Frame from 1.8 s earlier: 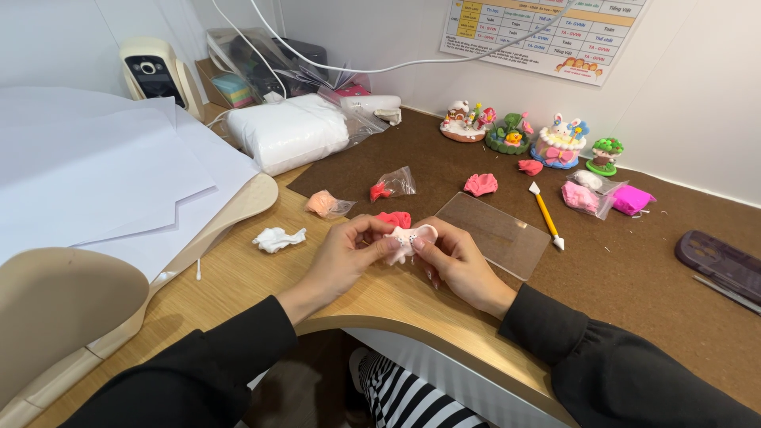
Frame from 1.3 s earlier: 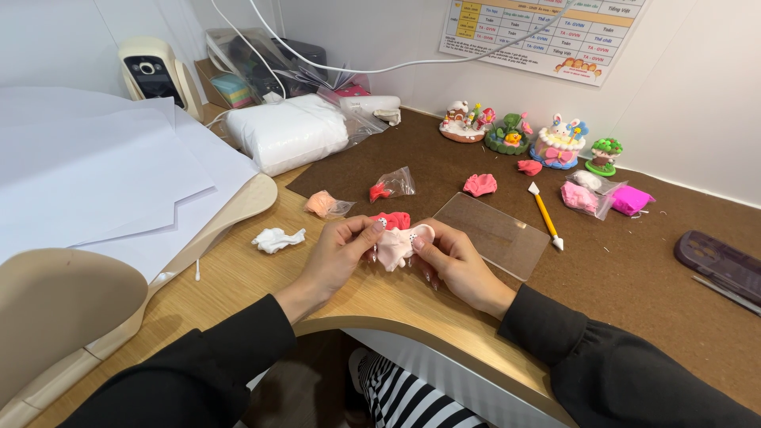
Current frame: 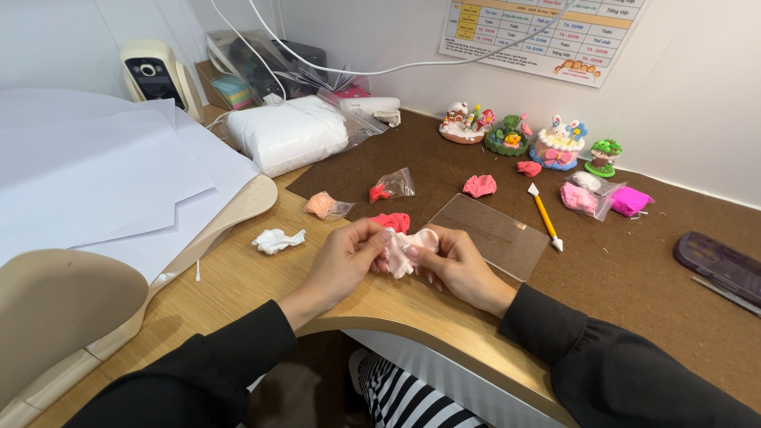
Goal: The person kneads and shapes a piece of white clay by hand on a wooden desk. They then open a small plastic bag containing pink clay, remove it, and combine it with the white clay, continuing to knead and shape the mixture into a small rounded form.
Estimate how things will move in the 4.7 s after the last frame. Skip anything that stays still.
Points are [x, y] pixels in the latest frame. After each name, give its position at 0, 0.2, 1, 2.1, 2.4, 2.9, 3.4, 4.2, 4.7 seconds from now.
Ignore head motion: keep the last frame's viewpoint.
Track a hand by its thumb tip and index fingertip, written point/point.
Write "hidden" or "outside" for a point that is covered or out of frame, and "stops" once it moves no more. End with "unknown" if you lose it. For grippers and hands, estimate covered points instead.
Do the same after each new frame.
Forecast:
left hand: [390, 231]/[395, 243] [406, 249]/[391, 238] [411, 281]/[390, 272] [397, 234]/[396, 252] [389, 244]/[377, 238] [398, 249]/[393, 247] [405, 259]/[403, 262] [389, 246]/[394, 245] [396, 247]/[390, 223]
right hand: [406, 253]/[410, 260] [421, 231]/[418, 250] [399, 254]/[406, 275] [402, 257]/[403, 257] [419, 234]/[420, 256] [410, 258]/[407, 257] [409, 256]/[408, 261] [406, 266]/[398, 231] [412, 255]/[412, 245]

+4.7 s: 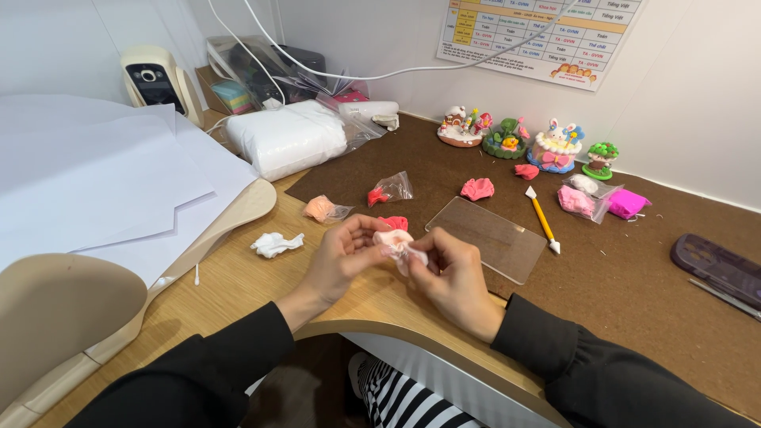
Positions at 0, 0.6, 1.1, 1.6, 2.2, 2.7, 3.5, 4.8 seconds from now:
pale pink clay lump: [397, 247] [393, 239] [388, 260] [396, 257] [386, 269] [384, 262] [397, 250] [411, 253]
left hand: [394, 251]/[388, 226] [396, 244]/[399, 226] [391, 260]/[395, 222] [392, 243]/[395, 246] [391, 227]/[408, 245] [402, 251]/[386, 277] [393, 233]/[387, 277] [403, 253]/[400, 248]
right hand: [411, 258]/[411, 248] [404, 265]/[420, 219] [397, 280]/[396, 254] [406, 266]/[407, 246] [401, 275]/[396, 268] [386, 284]/[395, 254] [397, 273]/[411, 284] [427, 229]/[407, 236]

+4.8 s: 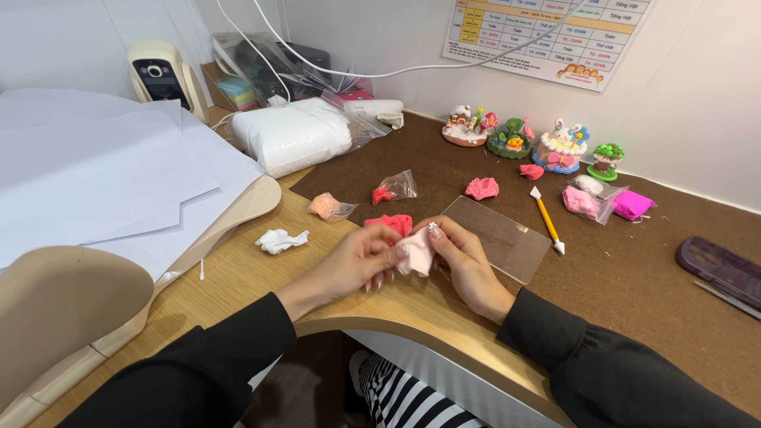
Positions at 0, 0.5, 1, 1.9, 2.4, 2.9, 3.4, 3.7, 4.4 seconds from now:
pale pink clay lump: [415, 252] [406, 249] [401, 247] [400, 248] [396, 237] [403, 255] [393, 251] [402, 247] [403, 248]
left hand: [407, 251]/[404, 246] [415, 273]/[405, 272] [416, 262]/[399, 279] [415, 247]/[408, 254] [403, 243]/[405, 246] [414, 261]/[416, 246] [399, 240]/[388, 257] [400, 233]/[397, 264] [397, 238]/[398, 252]
right hand: [431, 228]/[411, 235] [415, 246]/[423, 238] [405, 260]/[401, 251] [412, 240]/[414, 242] [401, 262]/[404, 232] [405, 266]/[405, 266] [409, 251]/[411, 243] [401, 260]/[397, 250] [410, 248]/[431, 234]

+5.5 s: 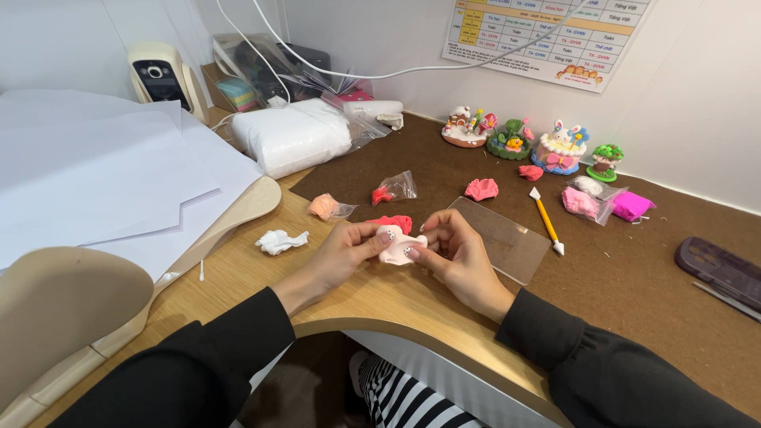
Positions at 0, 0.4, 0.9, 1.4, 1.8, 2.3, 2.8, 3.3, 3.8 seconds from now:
pale pink clay lump: [400, 246] [401, 245] [404, 254] [398, 245] [397, 238] [405, 244] [390, 242] [364, 265] hidden
left hand: [397, 236]/[404, 237] [406, 261]/[395, 220] [406, 259]/[396, 269] [397, 241]/[398, 255] [401, 247]/[397, 255] [412, 259]/[406, 261] [397, 229]/[409, 223] [366, 263]/[368, 256] [410, 272]/[396, 278]
right hand: [409, 251]/[423, 230] [402, 278]/[403, 257] [402, 265]/[414, 278] [405, 246]/[406, 239] [423, 242]/[422, 273] [406, 250]/[417, 263] [389, 274]/[391, 240] [411, 262]/[406, 228] [417, 248]/[412, 218]

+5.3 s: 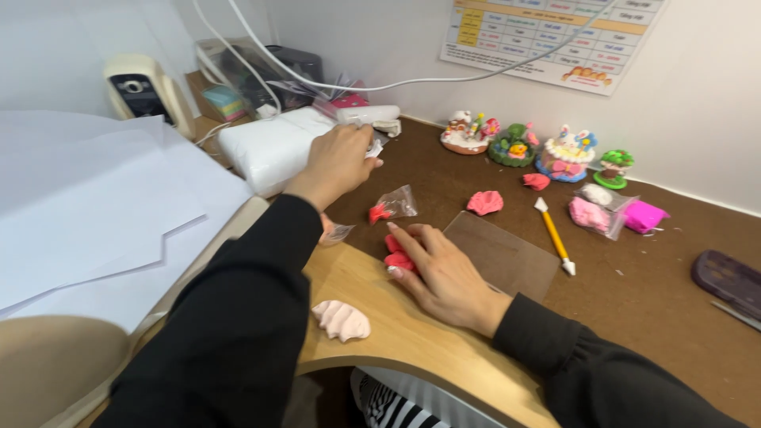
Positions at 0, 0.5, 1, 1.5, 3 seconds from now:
pale pink clay lump: [341, 320] [341, 320] [329, 309] [333, 312] [331, 332]
small white clay piece: [373, 150] [383, 172] stops
clear acrylic plate: [502, 257] [486, 255] [453, 247] [355, 299] [341, 331]
left hand: [376, 159]/[368, 144] [350, 340]/[332, 301] [334, 320]/[315, 278] [328, 306]/[322, 260] [352, 412]/[317, 301]
right hand: [393, 272]/[393, 230] [459, 299]/[488, 222] [449, 297]/[460, 212] [335, 359]/[316, 291] [340, 409]/[325, 302]

